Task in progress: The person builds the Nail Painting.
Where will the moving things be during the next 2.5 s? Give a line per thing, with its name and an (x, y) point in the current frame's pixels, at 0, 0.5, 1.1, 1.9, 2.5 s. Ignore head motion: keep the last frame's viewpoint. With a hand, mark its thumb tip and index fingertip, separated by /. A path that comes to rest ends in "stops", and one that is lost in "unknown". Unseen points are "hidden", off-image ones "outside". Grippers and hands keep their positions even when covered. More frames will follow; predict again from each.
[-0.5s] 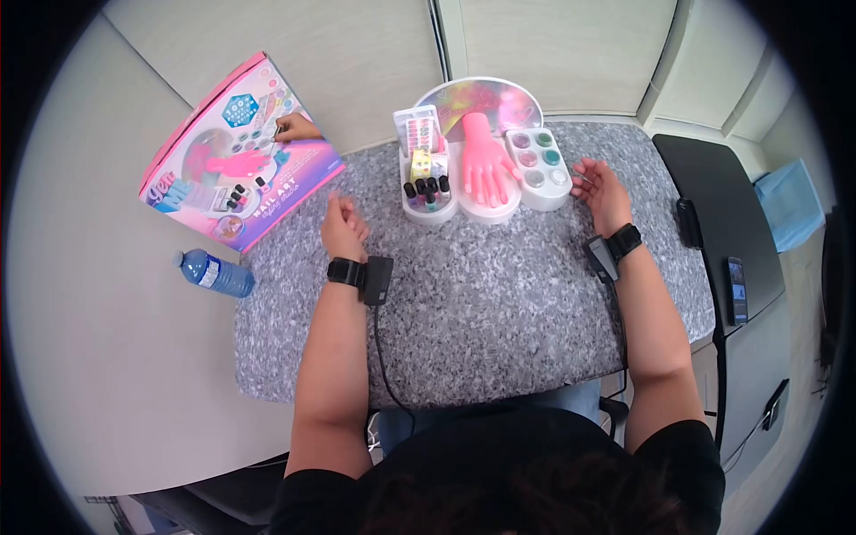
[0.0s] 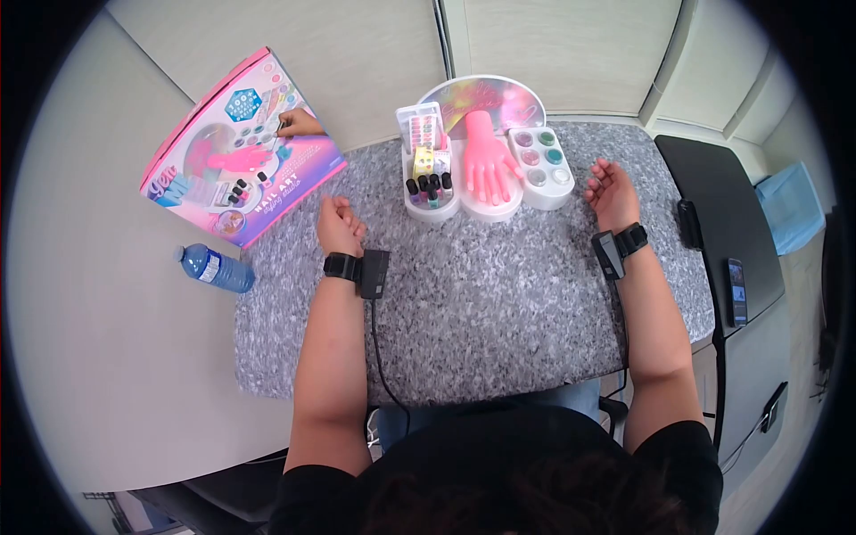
left hand: (320, 189)/(342, 199) (327, 186)/(350, 198) (330, 186)/(349, 196) (343, 183)/(357, 194) (344, 182)/(360, 195)
right hand: (613, 159)/(596, 158) (609, 156)/(596, 156) (607, 157)/(592, 158) (606, 158)/(591, 158) (675, 204)/(700, 188)

